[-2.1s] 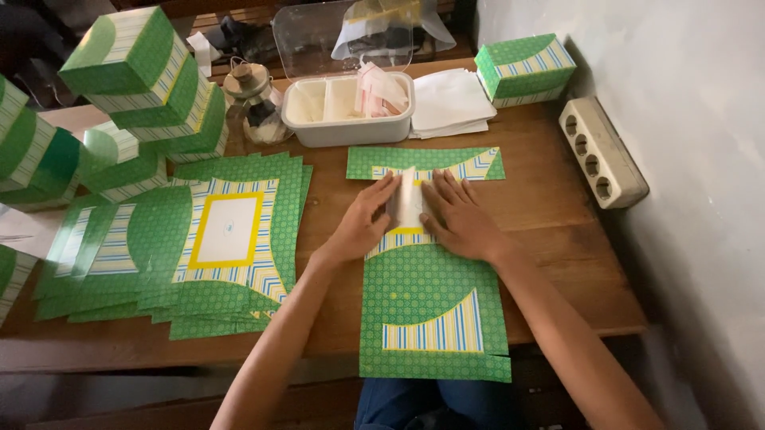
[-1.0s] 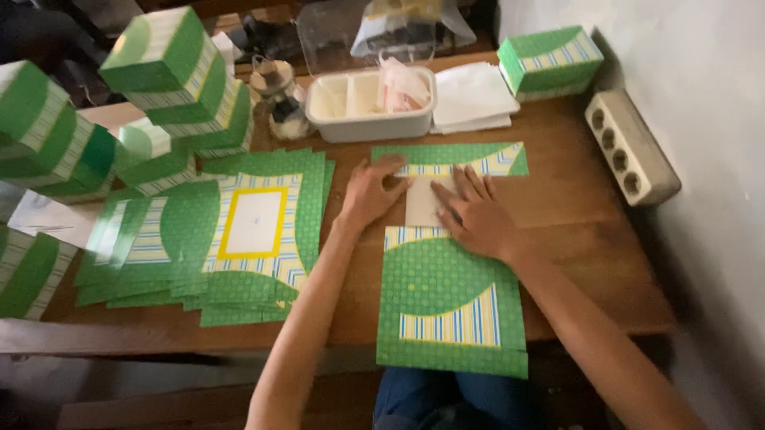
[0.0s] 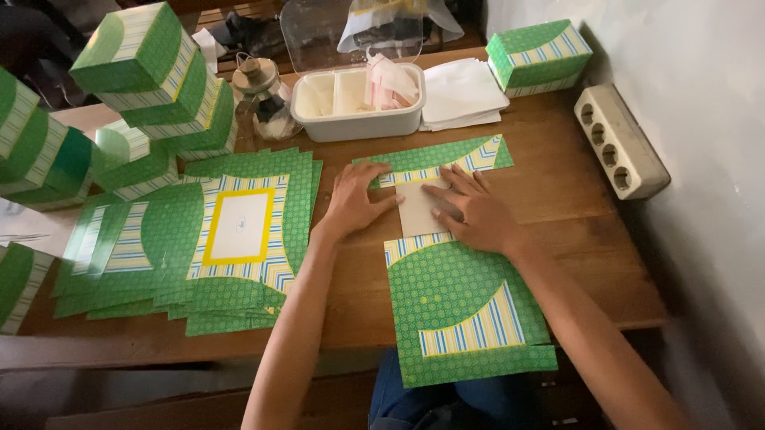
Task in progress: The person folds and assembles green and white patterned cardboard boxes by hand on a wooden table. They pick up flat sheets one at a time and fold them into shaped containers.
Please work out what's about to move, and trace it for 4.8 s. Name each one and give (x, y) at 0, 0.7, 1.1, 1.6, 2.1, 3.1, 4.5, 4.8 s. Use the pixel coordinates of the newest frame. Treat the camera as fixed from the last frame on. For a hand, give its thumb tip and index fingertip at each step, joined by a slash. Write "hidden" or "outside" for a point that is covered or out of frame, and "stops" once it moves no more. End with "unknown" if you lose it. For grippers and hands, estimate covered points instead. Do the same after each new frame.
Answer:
left hand: (399, 202)/(392, 171) (399, 200)/(392, 172) (412, 236)/(395, 171) (401, 199)/(389, 165) (401, 183)/(387, 162) (415, 240)/(398, 167) (396, 187)/(390, 187) (374, 214)/(365, 183)
right hand: (432, 213)/(423, 191) (433, 213)/(423, 190) (434, 211)/(425, 190) (433, 212)/(424, 191) (432, 209)/(424, 190) (434, 209)/(427, 189) (435, 220)/(436, 179) (486, 198)/(474, 158)

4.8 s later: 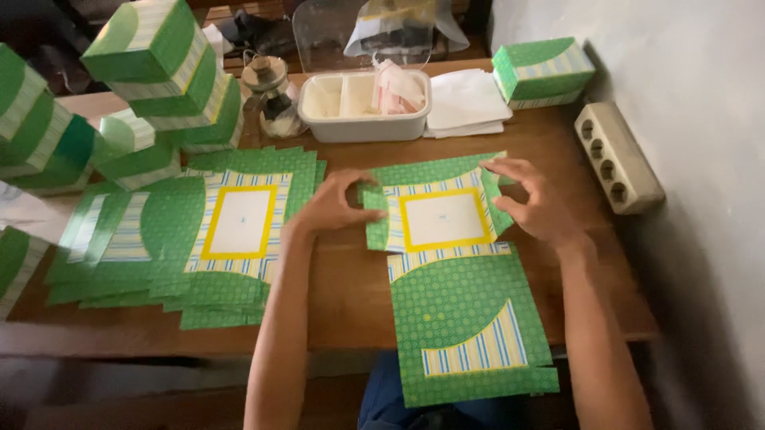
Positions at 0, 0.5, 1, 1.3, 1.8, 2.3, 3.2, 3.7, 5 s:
green patterned cardboard box sheet: (454, 263) (459, 268) (430, 256) (355, 218) (326, 145) (405, 276) (409, 243) (399, 244) (389, 244)
left hand: (384, 215)/(375, 185) (383, 234)/(360, 213) (359, 183)/(354, 172) (271, 116)/(270, 113) (371, 220)/(419, 200) (446, 241)/(450, 222) (432, 195)/(436, 159) (460, 272)/(441, 197) (456, 242)/(447, 191)
right hand: (493, 205)/(484, 166) (503, 212)/(516, 175) (479, 188)/(482, 183) (444, 221)/(445, 214) (473, 185)/(457, 197) (473, 196)/(466, 176) (473, 183)/(478, 170) (490, 180)/(492, 188) (476, 319)/(471, 277)

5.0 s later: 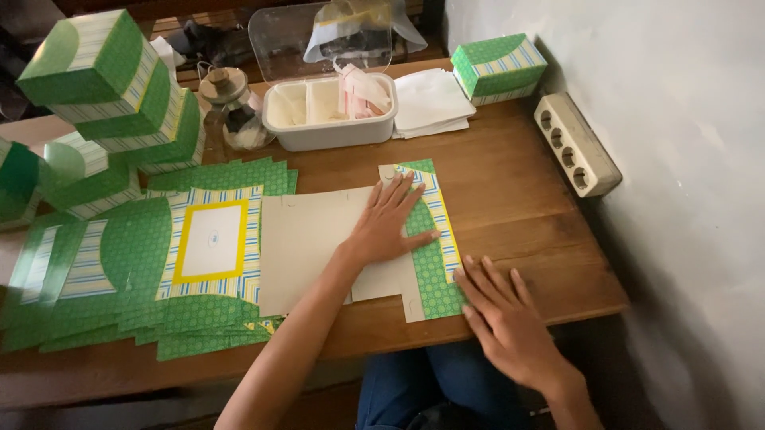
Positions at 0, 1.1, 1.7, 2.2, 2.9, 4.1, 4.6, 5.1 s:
left hand: (438, 234)/(423, 184) (438, 238)/(419, 186) (437, 231)/(421, 182) (439, 236)/(422, 186) (440, 237)/(420, 186) (443, 251)/(424, 182) (441, 251)/(415, 174) (425, 213)/(388, 156)
right hand: (465, 309)/(456, 268) (441, 193)/(436, 172) (457, 312)/(453, 271) (447, 251)/(440, 222) (438, 189)/(439, 161) (454, 281)/(446, 243) (432, 196)/(433, 172) (412, 209)/(410, 194)

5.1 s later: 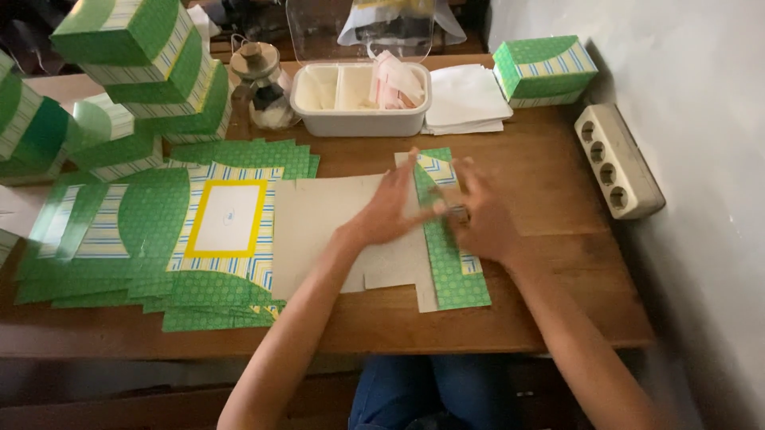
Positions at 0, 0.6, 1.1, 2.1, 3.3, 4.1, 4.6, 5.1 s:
green patterned cardboard box sheet: (382, 232) (386, 230) (390, 230) (460, 218) (417, 218) (415, 226) (404, 226) (405, 235)
left hand: (449, 210)/(417, 147) (424, 186)/(407, 153) (437, 208)/(444, 167) (344, 143)/(371, 127) (278, 119)/(302, 119) (472, 267)/(474, 209) (462, 252)/(455, 198) (470, 267)/(457, 209)
right hand: (435, 205)/(434, 189) (468, 210)/(443, 195) (475, 207)/(440, 206) (575, 185)/(560, 151) (523, 191)/(523, 177) (484, 194)/(480, 184) (478, 249)/(467, 222) (503, 322)/(512, 280)

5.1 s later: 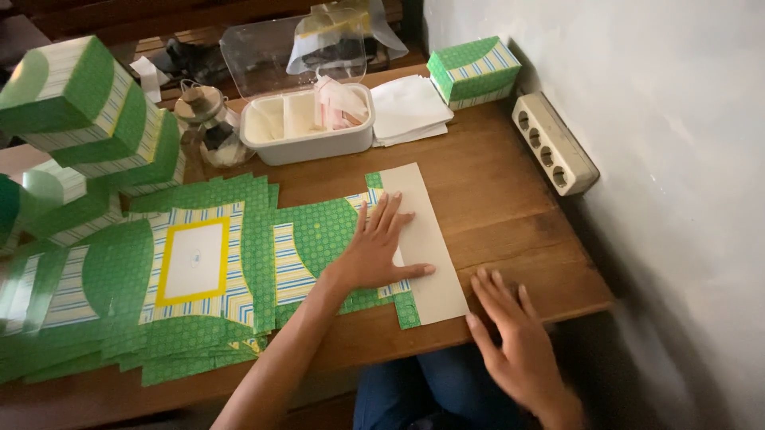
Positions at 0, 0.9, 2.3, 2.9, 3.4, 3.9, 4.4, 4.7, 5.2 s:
right hand: (470, 318)/(472, 276) (428, 187)/(444, 162) (432, 265)/(425, 237) (420, 202)/(416, 175) (446, 309)/(437, 266) (441, 291)/(435, 250) (416, 209)/(413, 186) (411, 184)/(414, 158) (420, 229)/(418, 204)

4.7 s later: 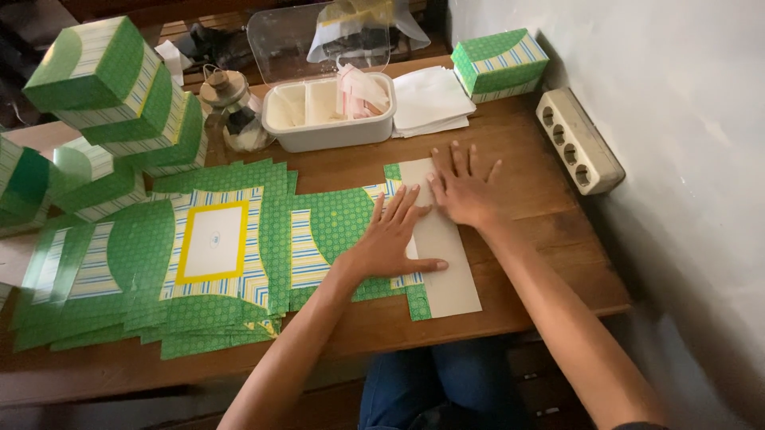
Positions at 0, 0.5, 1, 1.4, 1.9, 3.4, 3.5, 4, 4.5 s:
green patterned cardboard box sheet: (382, 241) (383, 241) (380, 243) (382, 246) (385, 242) (448, 208) (439, 211) (478, 115) (440, 142)
left hand: (446, 271)/(430, 212) (445, 270)/(429, 210) (447, 269)/(430, 205) (445, 281)/(410, 176) (421, 242)/(377, 163) (384, 188)/(392, 166) (384, 184)/(394, 168) (305, 155)/(383, 151) (385, 179)/(378, 153)
right hand: (432, 176)/(435, 151) (439, 222)/(438, 198) (458, 304)/(455, 263) (442, 223)/(439, 197) (430, 231)/(403, 230) (532, 177)/(531, 171) (543, 157)/(544, 158) (543, 158)/(552, 176) (486, 175)/(500, 192)

